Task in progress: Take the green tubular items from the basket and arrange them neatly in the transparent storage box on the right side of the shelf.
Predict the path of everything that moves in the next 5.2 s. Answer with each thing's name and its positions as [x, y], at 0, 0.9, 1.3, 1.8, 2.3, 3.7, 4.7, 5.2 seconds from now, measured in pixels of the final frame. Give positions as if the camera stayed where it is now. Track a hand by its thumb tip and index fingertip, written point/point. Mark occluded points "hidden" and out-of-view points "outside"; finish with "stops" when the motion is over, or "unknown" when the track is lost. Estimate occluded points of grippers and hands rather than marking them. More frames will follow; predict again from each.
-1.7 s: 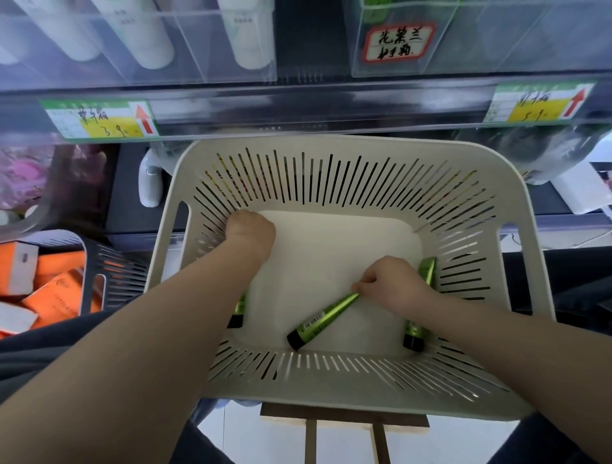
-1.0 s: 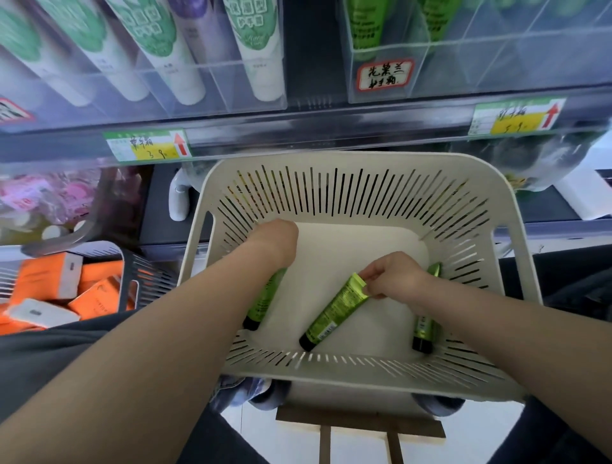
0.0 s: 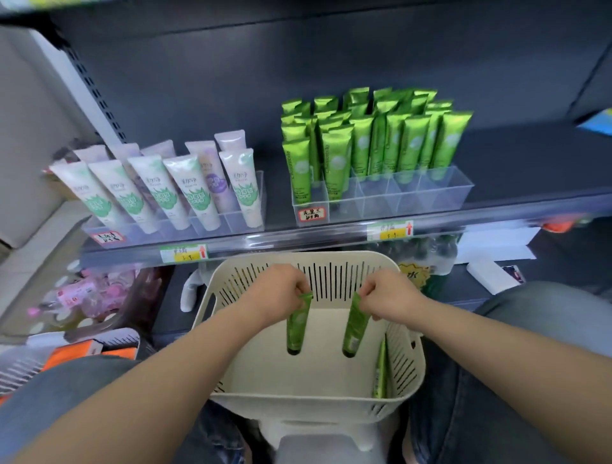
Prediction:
green tube with black cap: [298, 323] [373, 182] [383, 149] [372, 165] stops
green tube with black cap: [357, 325] [429, 172] [434, 151] [411, 166] [404, 168] hidden [405, 161] [405, 161]
left hand: [298, 299]/[307, 296] [378, 152]/[382, 136] [386, 119]/[390, 107] [375, 138]/[379, 127] [372, 140]/[377, 126] [385, 139]/[377, 96] [350, 302]/[326, 251] [355, 350]/[338, 322]
right hand: [362, 304]/[357, 304] [455, 134]/[466, 126] [455, 106]/[454, 102] [420, 133]/[424, 130] [403, 130]/[409, 129] [384, 136]/[396, 97] [359, 304]/[348, 258] [376, 334]/[354, 312]

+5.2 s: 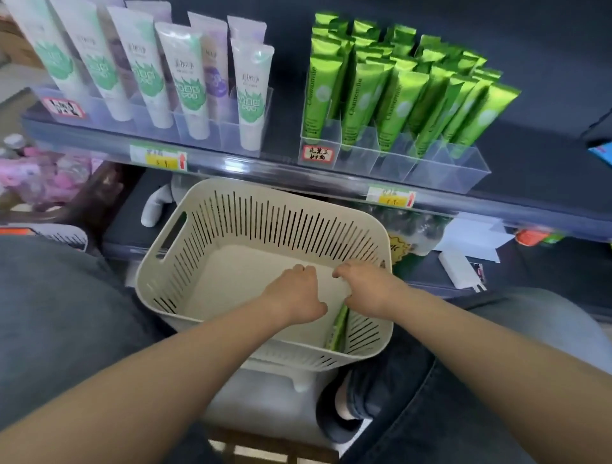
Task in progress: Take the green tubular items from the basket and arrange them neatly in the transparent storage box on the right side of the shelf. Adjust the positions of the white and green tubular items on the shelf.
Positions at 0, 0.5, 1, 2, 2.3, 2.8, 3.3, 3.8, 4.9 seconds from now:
green tube with black cap: [338, 328] [338, 328] [335, 342] [319, 323] [315, 298] [332, 253] [402, 219] [491, 168] [486, 124]
left hand: [324, 304]/[312, 274] [332, 310]/[323, 306] [345, 311]/[336, 313] [318, 310]/[317, 313] [311, 292]/[315, 291] [326, 249]/[333, 248] [393, 210]/[395, 213] [478, 160]/[471, 164] [472, 124]/[479, 116]
right hand: [348, 294]/[331, 268] [351, 297]/[340, 292] [344, 304]/[343, 301] [323, 291]/[325, 287] [313, 275]/[319, 264] [333, 234]/[337, 238] [404, 197]/[411, 198] [491, 148]/[501, 152] [483, 115]/[488, 114]

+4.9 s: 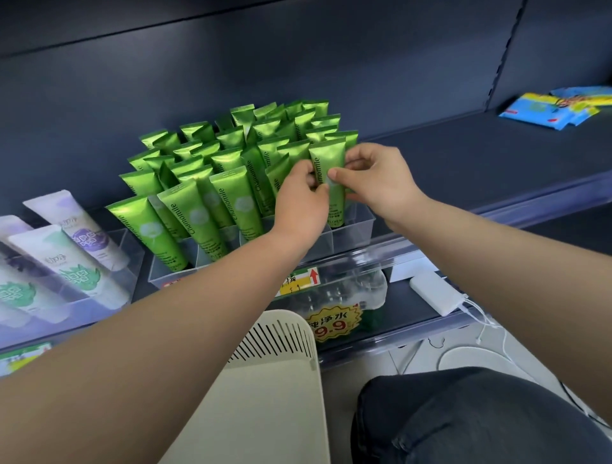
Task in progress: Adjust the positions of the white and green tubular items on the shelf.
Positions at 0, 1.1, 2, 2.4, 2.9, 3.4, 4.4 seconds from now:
left hand: [324, 184]/[328, 172] [309, 206]/[294, 163] [82, 313]/[78, 252] outside outside outside outside
right hand: [327, 172]/[335, 166] [344, 173]/[353, 139] [99, 300]/[104, 219] outside outside outside outside

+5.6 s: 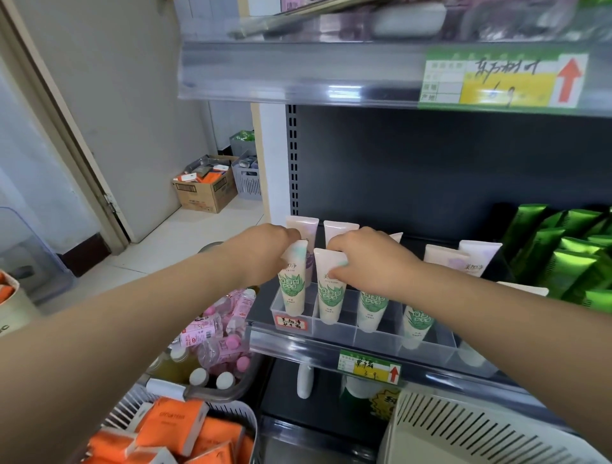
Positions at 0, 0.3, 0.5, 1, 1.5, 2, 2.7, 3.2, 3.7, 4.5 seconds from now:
white tube with green leaf print: [294, 278] [294, 277] [293, 278] [288, 250] stops
white tube with green leaf print: [330, 286] [329, 285] [330, 285] [330, 300] stops
white tube with green leaf print: [372, 308] [372, 308] [372, 308] [372, 308] [372, 308] [372, 308] [372, 308] [372, 308] [383, 295] [387, 295]
white tube with green leaf print: [416, 325] [416, 325] [416, 325] [416, 325] [416, 325] [416, 325] [416, 325] [416, 325] [426, 311] [430, 302]
pale purple tube: [395, 237] [395, 237] [395, 237] [395, 237] [393, 246] [390, 248] [386, 246] [385, 241] stops
pale purple tube: [445, 257] [445, 257] [445, 257] [445, 257] [437, 263] [434, 261] [423, 255] [428, 248] stops
left hand: [285, 257]/[295, 238] [288, 257]/[299, 239] [286, 257]/[297, 236] [318, 214]/[339, 196] [378, 240]/[379, 236] [374, 236]/[384, 235] [371, 234]/[382, 232] [384, 221]/[395, 218] [372, 274]/[384, 258] [359, 265]/[377, 258]
right hand: [333, 270]/[348, 267] [336, 267]/[350, 266] [332, 268]/[339, 269] [397, 216]/[396, 205] [450, 253]/[438, 253] [443, 246]/[429, 244] [437, 237]/[420, 236] [445, 222]/[426, 215] [436, 292]/[424, 285] [437, 279]/[434, 278]

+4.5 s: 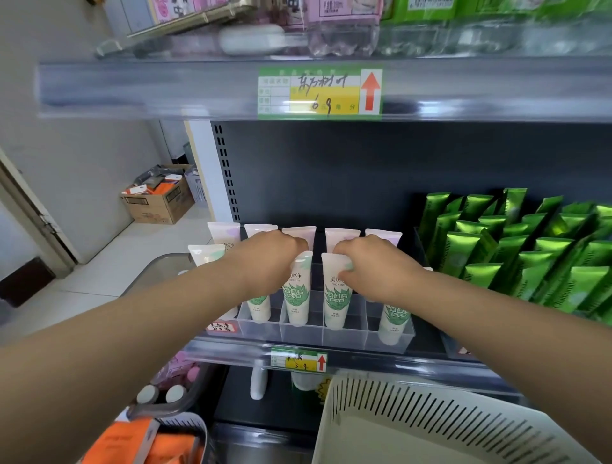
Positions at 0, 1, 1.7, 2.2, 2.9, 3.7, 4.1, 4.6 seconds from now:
green tube with black cap: [480, 276] [480, 276] [480, 276] [480, 276] [480, 276] [494, 297] [484, 298] [468, 297]
green tube with black cap: [529, 276] [529, 276] [529, 276] [529, 276] [529, 276] [521, 300] stops
white tube with green leaf print: [297, 289] [340, 284] stops
white tube with green leaf print: [337, 291] [348, 304] stops
white tube with green leaf print: [395, 320] [404, 304] [381, 294] [376, 295] [369, 301] stops
pale purple tube: [383, 237] [383, 237] [386, 245] [388, 242] [391, 260] [394, 280] stops
left hand: [276, 264]/[295, 256] [378, 229]/[392, 203] [376, 239]/[374, 244] [373, 241]/[376, 244] [474, 251]/[473, 233] [474, 278]/[471, 261] [481, 280]/[475, 260] [455, 228]/[457, 217]
right hand: [345, 269]/[342, 268] [413, 271]/[394, 255] [390, 270]/[382, 265] [386, 272]/[380, 263] [538, 260]/[508, 238] [530, 268]/[515, 261] [522, 276]/[509, 254] [514, 232]/[490, 224]

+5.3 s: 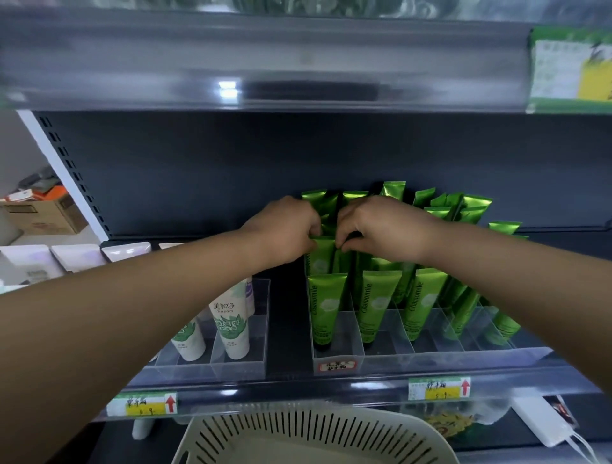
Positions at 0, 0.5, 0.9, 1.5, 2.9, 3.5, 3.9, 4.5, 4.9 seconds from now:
left hand: [315, 241]/[319, 234] [309, 239]/[306, 242] [310, 241]/[305, 247] [292, 225]/[298, 225] [306, 211]/[312, 213] [292, 205]/[290, 215] [301, 194]/[299, 193] [301, 190]/[305, 191] [300, 186]/[304, 191]
right hand: [339, 245]/[333, 244] [318, 251]/[312, 249] [315, 258]/[312, 249] [344, 216]/[336, 209] [320, 228]/[311, 221] [334, 200]/[327, 195] [336, 199]/[322, 190] [325, 197]/[317, 197] [317, 200]/[311, 198]

